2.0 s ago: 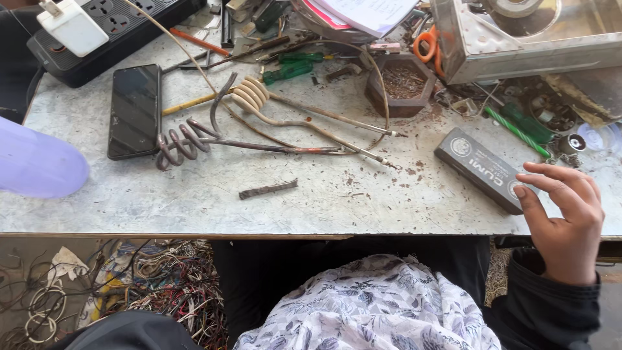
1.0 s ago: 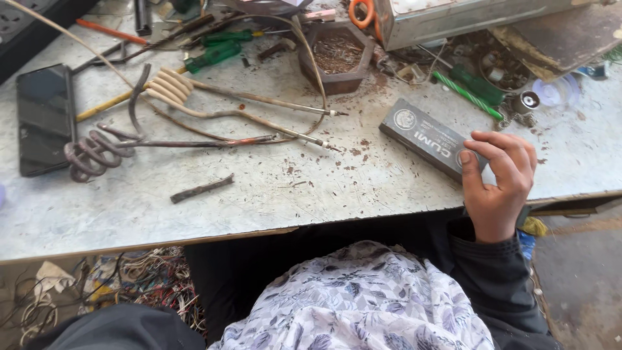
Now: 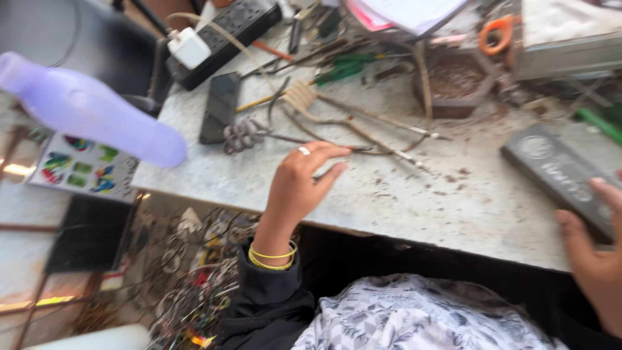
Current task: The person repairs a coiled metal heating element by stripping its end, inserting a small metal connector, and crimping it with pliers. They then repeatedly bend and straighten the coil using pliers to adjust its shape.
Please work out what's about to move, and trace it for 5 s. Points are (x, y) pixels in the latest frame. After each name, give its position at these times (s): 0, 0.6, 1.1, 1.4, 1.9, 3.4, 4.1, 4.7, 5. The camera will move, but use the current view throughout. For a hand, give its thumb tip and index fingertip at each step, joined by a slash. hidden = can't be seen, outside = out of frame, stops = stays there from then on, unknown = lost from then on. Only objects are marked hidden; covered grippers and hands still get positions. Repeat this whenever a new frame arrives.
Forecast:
metal appliance casing: (573, 39) (573, 39) (573, 39) (573, 39) (573, 39) (601, 29) outside outside outside
left hand: (342, 170)/(342, 157) (356, 146)/(356, 133) (352, 151)/(350, 136) (351, 153)/(350, 136) (353, 147)/(354, 128) (416, 104)/(425, 67) (401, 18)/outside (345, 41)/(326, 30) (336, 62)/(339, 60)
right hand: (558, 215)/(589, 192) (557, 206)/(581, 177) (567, 209)/(602, 194) (564, 208)/(596, 190) (528, 147)/(562, 102) (527, 77)/(546, 13) outside outside (582, 85)/outside

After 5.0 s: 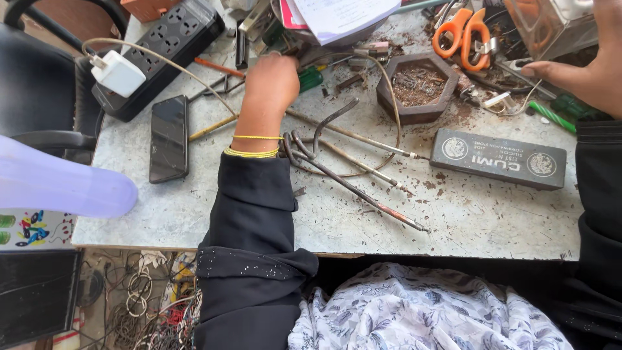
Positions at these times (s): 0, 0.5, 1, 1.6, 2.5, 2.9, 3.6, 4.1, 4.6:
beige coiled heating element: (263, 111) (263, 111) (263, 111) (263, 111) (261, 109) (261, 110) (272, 91) (216, 53) (353, 89)
small green screwdriver with yellow collar: hidden (302, 70) (418, 122) (463, 100) (469, 108) stops
metal appliance casing: (559, 24) hidden hidden (565, 1) stops
left hand: (286, 76)/(290, 72) (288, 68)/(290, 60) (399, 135)/(406, 107) (397, 167)/(398, 156) (400, 141)/(399, 131) (390, 146)/(394, 126) (284, 100)/(262, 74) (225, 70)/(157, 39) (366, 125)/(341, 61)
right hand: (528, 73)/(564, 17) (471, 97)/(484, 54) (431, 139)/(420, 109) (444, 159)/(446, 121) (411, 148)/(421, 136) (416, 147)/(426, 136) (433, 139)/(442, 132) (458, 117)/(466, 89) (432, 186)/(393, 157)

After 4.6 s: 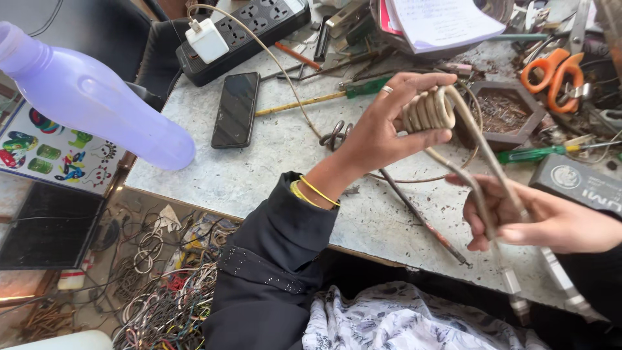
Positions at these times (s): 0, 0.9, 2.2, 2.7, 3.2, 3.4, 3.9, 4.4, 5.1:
dark coiled heating element: (342, 138) (502, 78) (542, 52) (528, 73) (487, 84) (460, 122) (413, 178) (378, 137) (429, 139)
beige coiled heating element: (428, 110) (560, 37) (611, 23) (589, 34) (533, 42) (458, 79) (385, 132) (374, 124) (357, 112)
grey CUMI sharpening stone: (583, 190) (583, 190) (583, 190) (583, 190) (583, 190) (583, 190) (583, 190) (583, 190) outside
short dark metal strip: (350, 191) (350, 191) (350, 191) (363, 167) (420, 111) stops
beige charger cable: (306, 117) (306, 117) hidden (315, 21) stops
left hand: (447, 144)/(444, 78) (431, 167)/(412, 104) unknown
right hand: (493, 218)/(451, 183) (558, 187)/(570, 156) (563, 162)/(590, 124) (563, 180)/(580, 138) (529, 184)/(539, 146) (506, 197)/(498, 151) (488, 195)/(474, 175) outside outside

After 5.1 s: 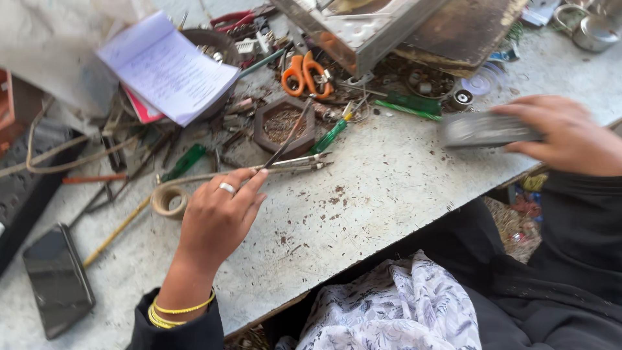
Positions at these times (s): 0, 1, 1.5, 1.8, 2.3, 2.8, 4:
dark coiled heating element: (255, 177) (252, 183) (251, 181) (253, 180) (254, 179) (255, 182) (268, 176)
grey CUMI sharpening stone: (491, 129) (503, 119) (513, 110) (513, 110) (513, 110) (513, 110) hidden
worn brown board: (462, 34) (420, 23) (424, 23) (443, 2) (431, 2) outside outside
left hand: (263, 199)/(261, 173) (263, 204)/(260, 177) (265, 204)/(261, 174) (266, 204)/(262, 174) (267, 203)/(264, 173) (269, 207)/(263, 171) (269, 211)/(257, 166)
right hand: (508, 149)/(496, 107) outside (419, 57)/(418, 24) (451, 28)/(452, 4) (458, 22)/outside (308, 80)/(322, 72) (266, 21)/(250, 14)

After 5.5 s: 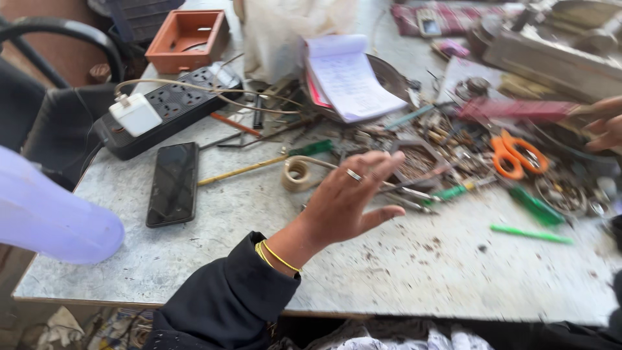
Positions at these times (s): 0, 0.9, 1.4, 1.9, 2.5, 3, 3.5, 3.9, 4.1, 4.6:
dark coiled heating element: hidden (323, 209) (323, 209) (323, 209) (323, 211) (324, 212) (321, 207) (314, 208) (311, 209) (297, 212)
red-handled pliers: (535, 111) (454, 202) (448, 211) (465, 183) (549, 155) (503, 185) (516, 187) (509, 189) (510, 189) (487, 247)
left hand: (405, 216)/(401, 157) (441, 215)/(432, 202) (442, 222)/(437, 206) (443, 217)/(435, 170) (402, 219)/(397, 204) (409, 180)/(418, 149) (415, 198)/(434, 165) (412, 201)/(436, 169) (414, 199)/(434, 165) (372, 157)/(375, 140)
right hand: (561, 119)/(557, 111) (441, 227)/(426, 206) (439, 228)/(422, 218) (458, 207)/(445, 212) (549, 181)/(524, 192) (500, 231)/(463, 193) (504, 226)/(475, 203) (488, 219)/(461, 203) (489, 219)/(461, 202) (480, 265)/(438, 250)

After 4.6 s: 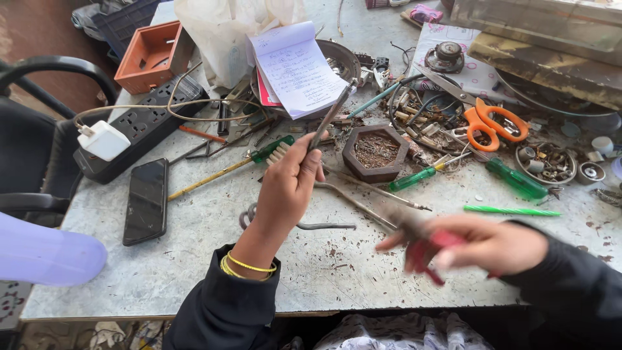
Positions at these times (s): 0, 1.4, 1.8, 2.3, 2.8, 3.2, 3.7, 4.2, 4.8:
dark coiled heating element: (255, 216) (251, 210) (245, 211) (265, 225) (276, 202) (283, 211) (315, 207) (336, 204) (329, 179)
red-handled pliers: (426, 245) (420, 187) (423, 185) (433, 179) (461, 189) (460, 182) (455, 146) (508, 118) (506, 114)
left hand: (320, 153)/(324, 133) (344, 173)/(345, 163) (349, 179)/(349, 163) (372, 196)/(362, 157) (374, 204)/(384, 177) (372, 206)/(378, 179) (335, 255)/(333, 173) (342, 235)/(351, 187) (341, 206)/(329, 160)
right hand: (438, 260)/(400, 243) (430, 210)/(402, 188) (432, 205)/(406, 192) (434, 196)/(409, 194) (439, 205)/(470, 202) (444, 200)/(472, 195) (445, 169)/(441, 169) (487, 139)/(482, 141) (483, 134)/(491, 138)

